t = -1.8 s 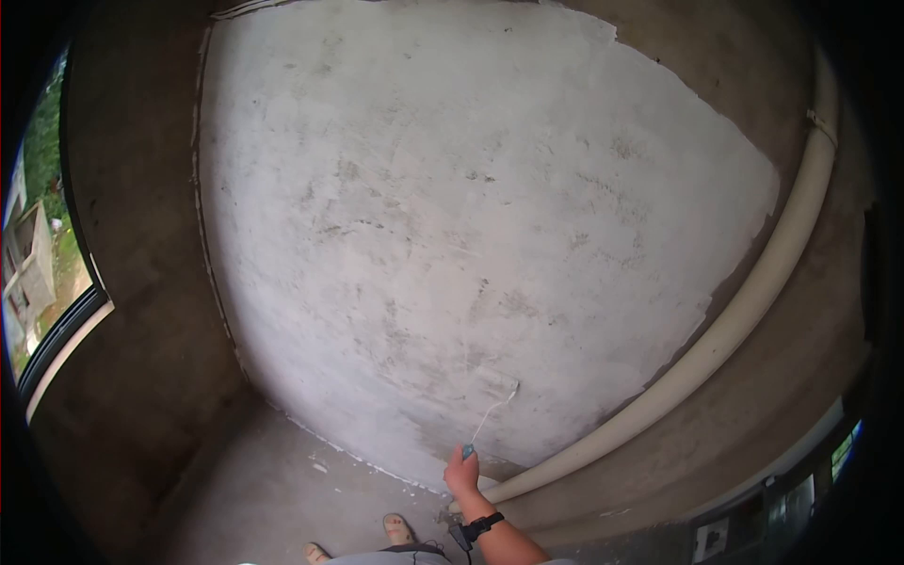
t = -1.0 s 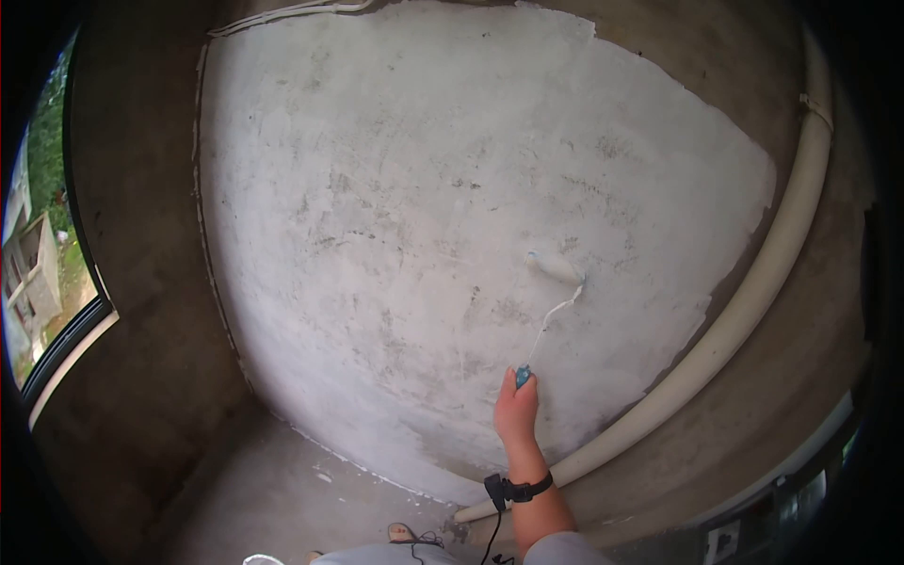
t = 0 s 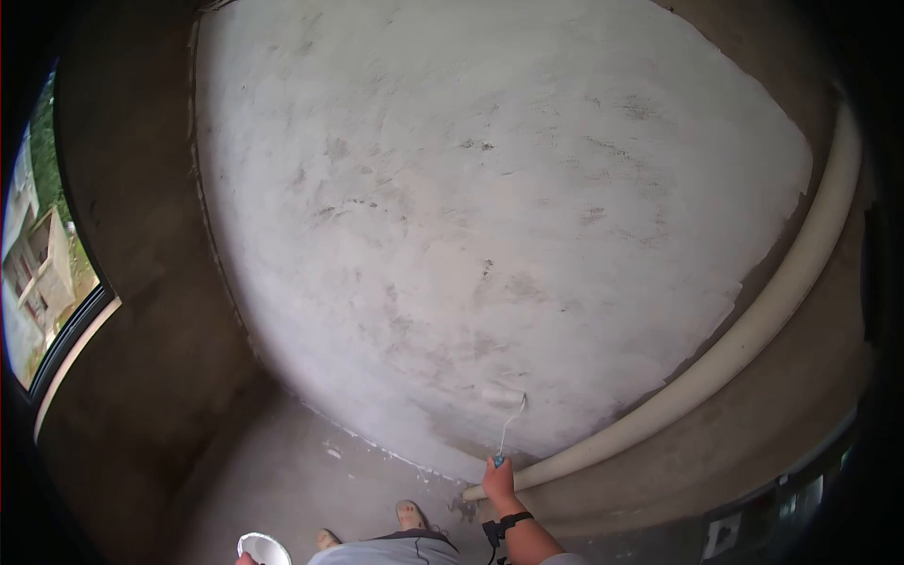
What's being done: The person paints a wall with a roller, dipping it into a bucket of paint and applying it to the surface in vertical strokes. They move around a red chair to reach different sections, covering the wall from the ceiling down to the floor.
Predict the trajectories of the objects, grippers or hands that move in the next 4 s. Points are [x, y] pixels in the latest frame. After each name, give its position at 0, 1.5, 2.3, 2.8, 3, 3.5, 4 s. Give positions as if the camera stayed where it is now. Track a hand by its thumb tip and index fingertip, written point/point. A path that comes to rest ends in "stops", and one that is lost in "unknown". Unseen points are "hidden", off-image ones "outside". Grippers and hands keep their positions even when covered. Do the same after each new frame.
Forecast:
paint roller with blue handle: [508, 418] [490, 413] [495, 444] [487, 414] [484, 415] [479, 443] [493, 469]
small white paint bucket: [264, 552] [268, 553] [282, 554] outside outside [246, 558] [248, 529]
left hand: [242, 553]/[253, 560] [249, 548]/[253, 550] [262, 554]/[265, 555] outside outside [231, 554]/[234, 555] [232, 521]/[235, 525]
right hand: [488, 459]/[497, 462] [483, 452]/[492, 456] [473, 480]/[474, 483] [436, 437]/[433, 436] [428, 442]/[424, 440] [452, 485]/[453, 490] [488, 510]/[491, 515]

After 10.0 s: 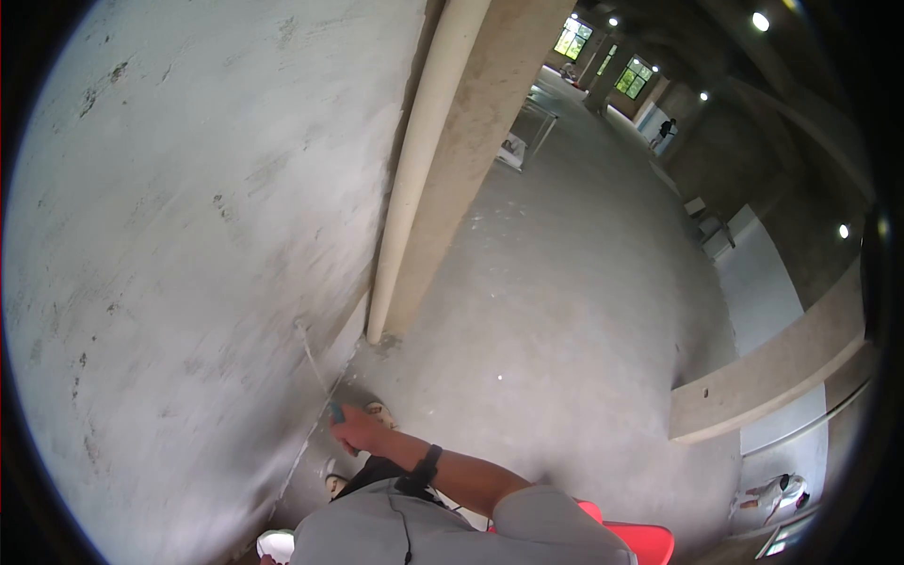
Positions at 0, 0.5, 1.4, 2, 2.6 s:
paint roller with blue handle: [311, 356] [349, 315] [357, 276] [311, 362] [333, 280]
small white paint bucket: [278, 547] [279, 525] [281, 536] [274, 555] [283, 549]
left hand: [277, 557]/[278, 559] [280, 527]/[284, 530] [272, 540]/[276, 539] [266, 557]/[271, 558] [273, 550]/[273, 554]
right hand: [334, 431]/[334, 426] [350, 356]/[353, 357] [356, 328]/[361, 330] [350, 426]/[349, 424] [344, 360]/[348, 357]

